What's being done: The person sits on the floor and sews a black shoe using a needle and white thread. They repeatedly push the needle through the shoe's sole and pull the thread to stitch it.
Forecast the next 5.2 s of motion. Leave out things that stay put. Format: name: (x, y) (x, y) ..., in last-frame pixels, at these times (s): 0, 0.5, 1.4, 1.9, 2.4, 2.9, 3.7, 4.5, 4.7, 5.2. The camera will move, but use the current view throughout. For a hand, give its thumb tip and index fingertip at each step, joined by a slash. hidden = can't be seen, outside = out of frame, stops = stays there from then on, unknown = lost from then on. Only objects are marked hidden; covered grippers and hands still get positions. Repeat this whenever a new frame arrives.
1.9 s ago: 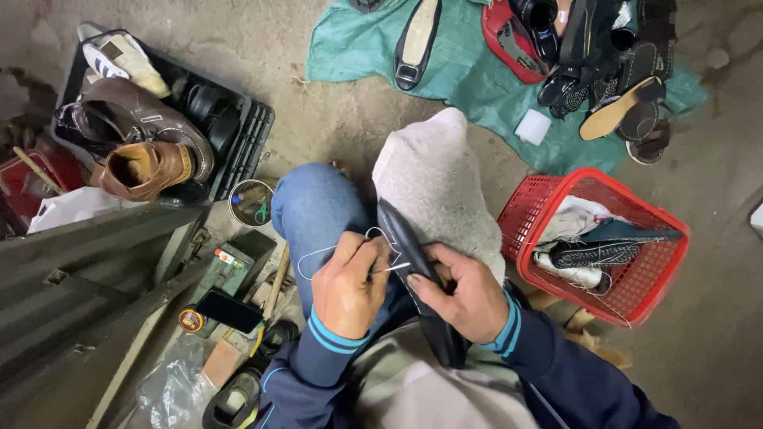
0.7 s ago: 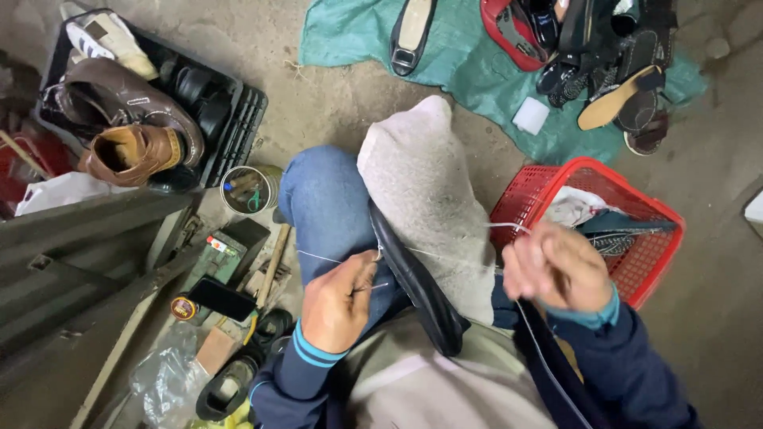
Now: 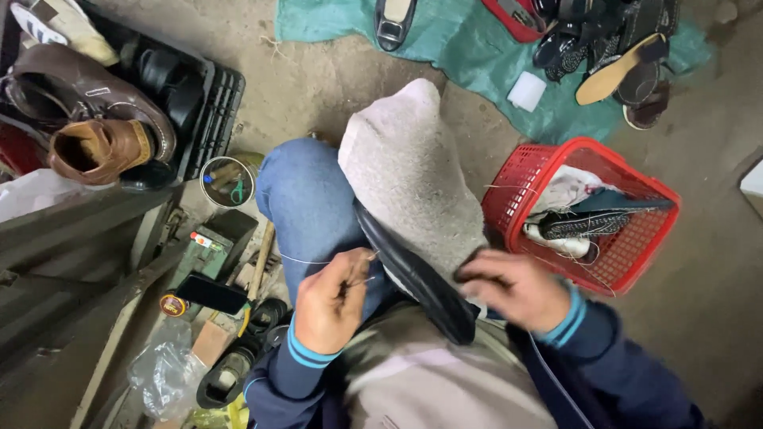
black leather flat shoe: (415, 276) (421, 271) (438, 234) (444, 236) (438, 243) (419, 261) (424, 256) (419, 260) (409, 266) (364, 294)
stitching needle (awl): (361, 281) (365, 295) (395, 240) (394, 236) (384, 238) (372, 244) (377, 239) (370, 242) (363, 247) (343, 262)
white thread: (358, 257) (342, 270) (369, 239) (371, 238) (376, 234) (462, 246) (470, 238) (470, 239) (467, 248) (435, 255)
left hand: (356, 273)/(370, 257) (367, 281)/(372, 245) (370, 274)/(383, 243) (366, 270)/(381, 239) (355, 272)/(373, 243) (330, 278)/(367, 243) (334, 271)/(377, 238) (341, 267)/(374, 239) (336, 272)/(368, 250) (316, 284)/(335, 265)
right hand: (469, 288)/(459, 281) (442, 289)/(427, 264) (497, 235)/(468, 202) (492, 243)/(473, 222) (475, 257)/(457, 231) (431, 306)/(407, 268) (435, 300)/(409, 250) (433, 303)/(404, 257) (424, 318)/(396, 264) (540, 207)/(551, 175)

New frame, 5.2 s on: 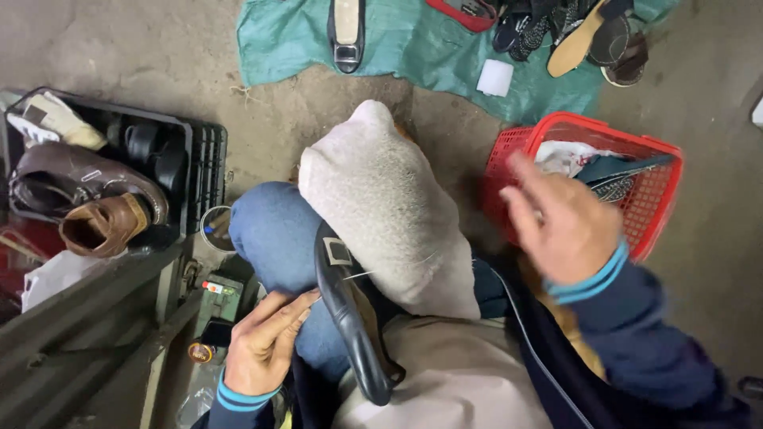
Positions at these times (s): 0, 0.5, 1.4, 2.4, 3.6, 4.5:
black leather flat shoe: (352, 316) (365, 289) (361, 296) (374, 292) (362, 295) (367, 293)
stitching needle (awl): (324, 290) (335, 287) (325, 295) (332, 289) (298, 319) (323, 339)
white thread: (411, 265) (382, 291) (410, 247) (335, 284) (333, 283) (326, 299)
left hand: (301, 315)/(317, 294) (311, 309)/(331, 285) (307, 315)/(327, 289) (348, 292)/(316, 317) (324, 311)/(307, 287) (330, 320)/(312, 356)
right hand: (505, 197)/(508, 164) (412, 306)/(410, 309) (364, 287)/(348, 286) (377, 277)/(335, 267) (392, 308)/(377, 272) (356, 311)/(325, 269)

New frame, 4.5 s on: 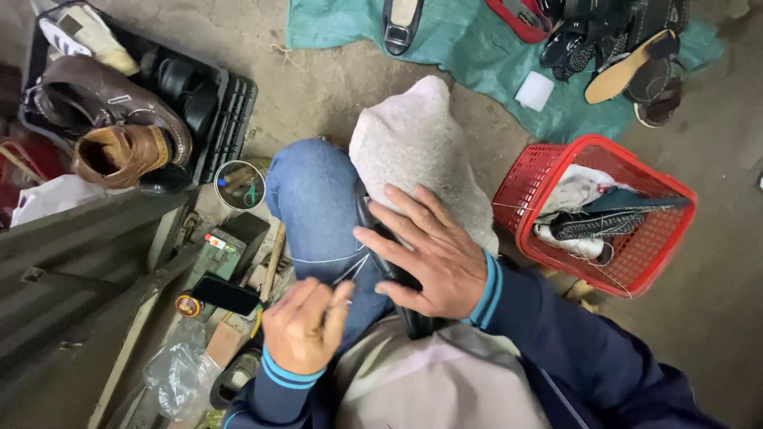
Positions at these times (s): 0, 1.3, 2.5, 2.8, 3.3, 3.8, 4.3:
black leather flat shoe: (393, 265) (393, 261) (385, 263) (406, 282) (405, 252) (414, 211) (430, 198)
stitching needle (awl): (339, 303) (335, 298) (357, 296) (358, 303) (365, 271) (304, 250) (373, 225)
white thread: (348, 265) (346, 262) (347, 268) (327, 283) (304, 292) (348, 246) (355, 232)
left hand: (349, 286)/(324, 317) (344, 275)/(330, 241) (362, 271)/(369, 263) (374, 278)/(380, 264) (369, 267)/(372, 244) (304, 294)/(302, 257) (353, 272)/(356, 239)
right hand: (379, 281)/(358, 232) (528, 310)/(518, 330) (415, 311)/(407, 293) (428, 321)/(420, 289) (406, 290)/(408, 255) (445, 216)/(441, 202) (450, 215)/(459, 196)

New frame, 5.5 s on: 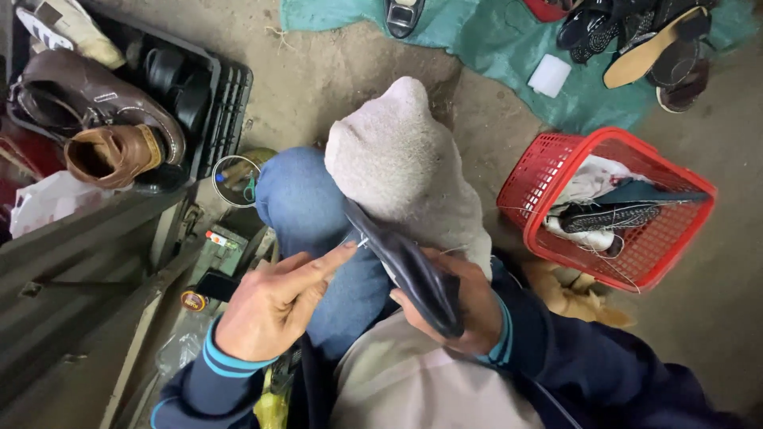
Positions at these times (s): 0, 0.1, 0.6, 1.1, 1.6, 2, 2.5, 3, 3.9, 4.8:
black leather flat shoe: (405, 268) (407, 268) (414, 247) (420, 248) (360, 295) (383, 283) (386, 284) (385, 283) (388, 287) (374, 280)
stitching needle (awl): (360, 243) (363, 241) (368, 223) (369, 224) (336, 263) (348, 273) (356, 271) (354, 273) (356, 270) (299, 292)
white thread: (451, 250) (451, 250) (453, 230) (465, 231) (479, 234) (325, 259) (395, 271) (326, 250) (334, 246) (330, 275)
left hand: (323, 278)/(351, 244) (326, 272)/(355, 240) (335, 256)/(367, 222) (346, 251)/(372, 224) (302, 279)/(327, 260) (315, 293)/(345, 274) (322, 297)/(352, 268) (324, 295)/(350, 267) (349, 282)/(349, 273) (338, 289)/(284, 311)
right hand: (415, 266)/(408, 271) (427, 251)/(409, 262) (419, 279)/(404, 226) (424, 276)/(398, 232) (499, 238)/(493, 241) (399, 258)/(394, 248) (426, 288)/(419, 289) (385, 275)/(369, 269) (408, 269)/(357, 246) (394, 267)/(357, 256)

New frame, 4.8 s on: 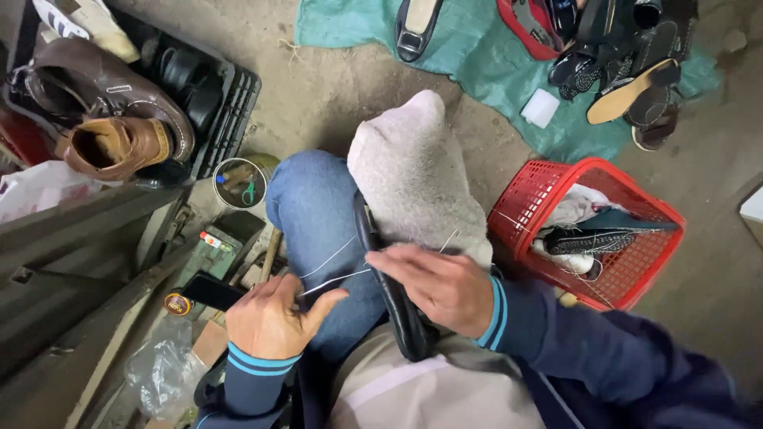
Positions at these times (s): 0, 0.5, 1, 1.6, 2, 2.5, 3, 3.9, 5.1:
stitching needle (awl): (305, 293) (281, 302) (298, 290) (344, 317) (339, 299) (357, 296) (204, 331) (360, 320) (373, 312)
white thread: (337, 278) (327, 283) (349, 272) (332, 259) (353, 278) (355, 270) (343, 266) (363, 276) (311, 288)
left hand: (344, 292)/(289, 312) (287, 303)/(256, 324) (294, 290)/(312, 304) (344, 307)/(327, 339) (341, 289)/(320, 321) (362, 303)/(363, 304) (220, 317)/(205, 304) (352, 301)/(366, 278) (372, 292)/(380, 272)
right hand: (405, 271)/(374, 257) (418, 280)/(393, 272) (453, 284)/(438, 254) (380, 297)/(365, 240) (424, 285)/(404, 263) (467, 298)/(447, 283) (430, 302)/(413, 275) (458, 289)/(440, 296) (429, 296)/(432, 296)

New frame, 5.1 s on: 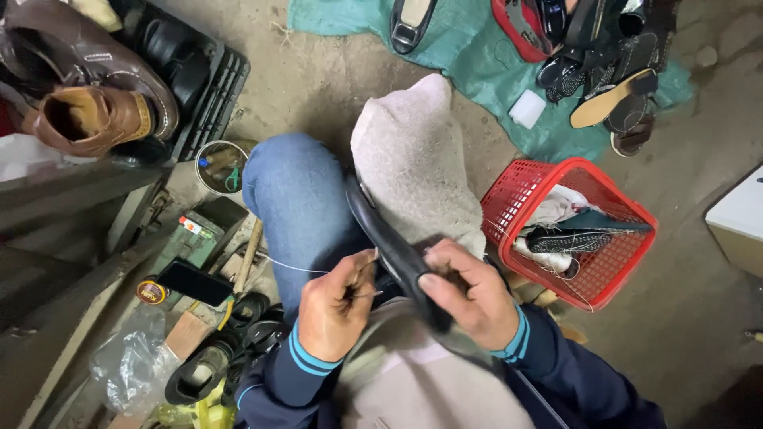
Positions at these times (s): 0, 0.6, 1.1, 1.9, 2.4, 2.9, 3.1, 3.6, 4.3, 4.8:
black leather flat shoe: (398, 254) (427, 235) (418, 237) (427, 246) (410, 259) (403, 250) (406, 260) (385, 240) (387, 229) (385, 225)
stitching needle (awl): (367, 294) (351, 227) (415, 238) (412, 245) (391, 262) (402, 257) (391, 255) (370, 235) (379, 227) (379, 226)
white thread: (304, 268) (381, 228) (343, 230) (351, 229) (333, 237) (337, 233) (342, 233) (400, 239) (406, 237) (406, 235)
left hand: (366, 274)/(375, 255) (338, 258)/(342, 232) (390, 272)/(403, 244) (383, 280)/(400, 250) (354, 299)/(388, 262) (361, 292)/(403, 257) (355, 292)/(389, 255) (332, 269)/(369, 234) (346, 259)/(378, 227) (358, 248)/(383, 229)
right hand: (426, 278)/(429, 279) (477, 212)/(468, 210) (469, 213)/(460, 205) (464, 232)/(462, 238) (424, 298)/(424, 267) (428, 288)/(429, 264) (417, 305)/(422, 260) (413, 281)/(400, 239) (421, 275)/(405, 235) (419, 275)/(403, 236)

